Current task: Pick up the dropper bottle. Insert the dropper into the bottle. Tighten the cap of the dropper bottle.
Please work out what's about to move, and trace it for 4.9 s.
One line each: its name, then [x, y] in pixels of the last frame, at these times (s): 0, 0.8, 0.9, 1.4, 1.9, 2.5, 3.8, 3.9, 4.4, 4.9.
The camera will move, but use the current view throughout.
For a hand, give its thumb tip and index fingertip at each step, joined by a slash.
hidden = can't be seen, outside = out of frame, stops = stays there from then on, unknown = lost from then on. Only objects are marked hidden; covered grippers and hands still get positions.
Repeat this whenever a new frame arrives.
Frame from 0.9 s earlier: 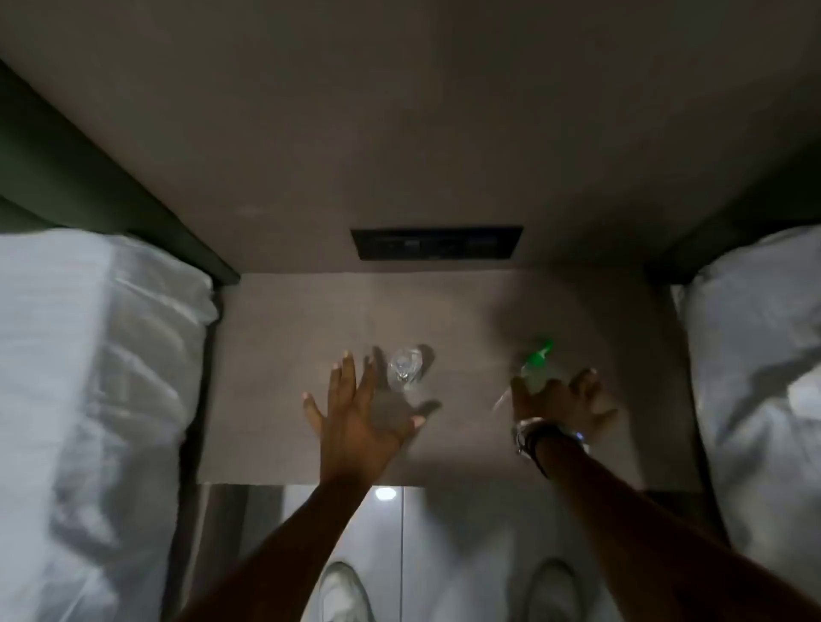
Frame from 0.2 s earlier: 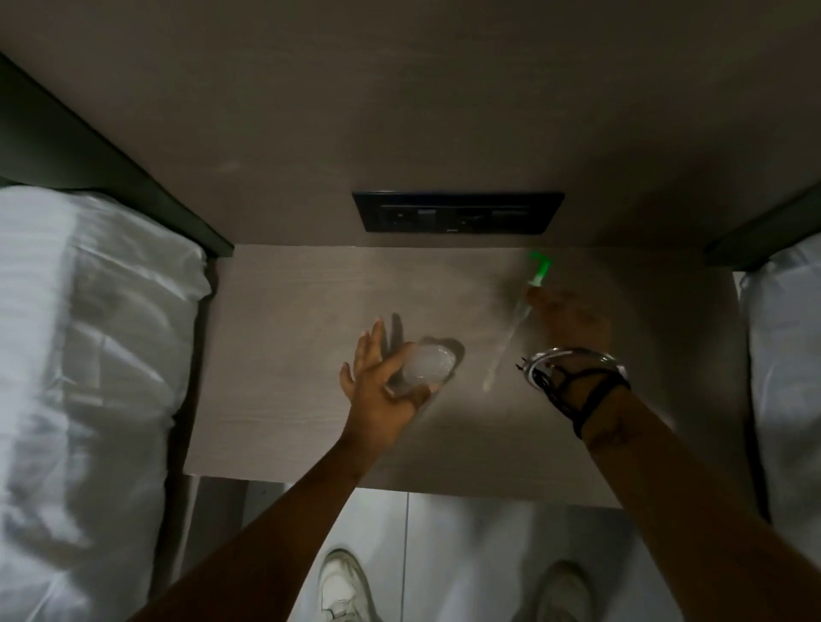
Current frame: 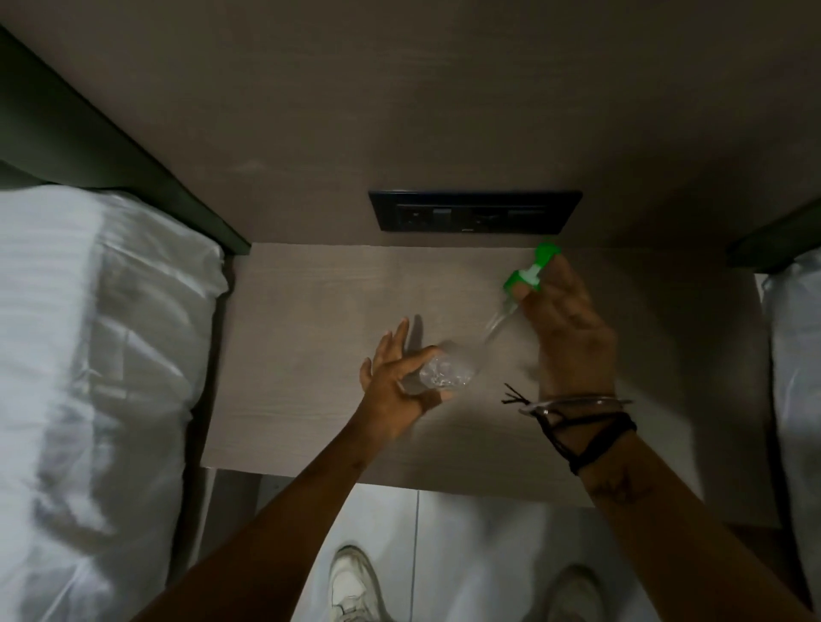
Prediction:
small clear plastic bottle: [443, 371] [441, 374] [437, 376] [433, 375] [432, 375] [431, 373] [441, 387] [443, 387] [450, 394] [453, 394]
green pump cap with clear tube: [525, 280] [474, 343] [458, 377] [452, 371] [453, 366] [453, 365] [457, 378] [459, 380] [474, 377] [479, 379]
left hand: [450, 396]/[446, 348] [448, 398]/[445, 349] [445, 397]/[445, 348] [447, 397]/[445, 351] [448, 394]/[445, 353] [447, 394]/[445, 348] [463, 402]/[457, 361] [466, 401]/[458, 359] [474, 403]/[462, 353] [475, 402]/[462, 348]
right hand: [508, 302]/[517, 276] [462, 361]/[470, 337] [451, 389]/[455, 359] [440, 390]/[445, 336] [437, 385]/[447, 359] [437, 388]/[445, 339] [446, 414]/[443, 355] [457, 400]/[448, 354] [458, 405]/[472, 375] [457, 409]/[482, 375]

